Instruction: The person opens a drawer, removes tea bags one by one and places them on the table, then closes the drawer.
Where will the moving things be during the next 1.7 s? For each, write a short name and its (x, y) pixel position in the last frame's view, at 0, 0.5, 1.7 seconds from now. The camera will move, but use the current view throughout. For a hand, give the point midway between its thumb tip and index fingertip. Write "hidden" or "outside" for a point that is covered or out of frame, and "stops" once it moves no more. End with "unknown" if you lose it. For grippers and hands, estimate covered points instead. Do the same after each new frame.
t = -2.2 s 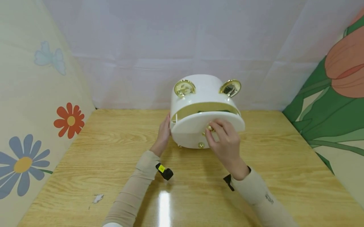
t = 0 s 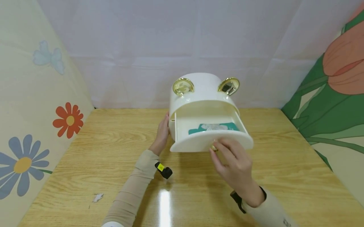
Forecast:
right hand: (219, 147) (220, 152) (229, 128)

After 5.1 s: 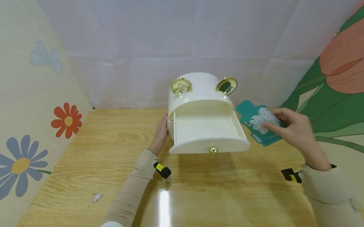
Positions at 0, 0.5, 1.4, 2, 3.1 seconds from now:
teal tea packet with white flower: hidden (260, 128) (250, 145) hidden (250, 149)

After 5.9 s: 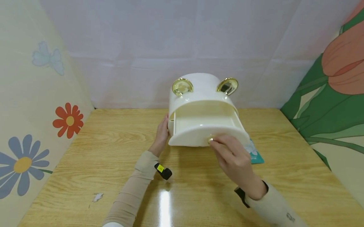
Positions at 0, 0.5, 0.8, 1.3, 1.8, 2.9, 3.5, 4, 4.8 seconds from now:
white arched drawer with gold knob: (209, 134) (208, 128) (207, 125) (205, 117) (205, 113) stops
right hand: (218, 145) (217, 136) (215, 131) (214, 122) (214, 117) (212, 128) (209, 132) stops

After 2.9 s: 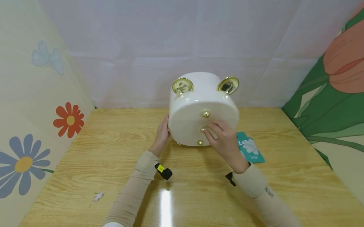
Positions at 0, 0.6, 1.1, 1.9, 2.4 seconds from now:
right hand: (212, 128) (210, 131) (209, 131) (211, 132) (211, 135)

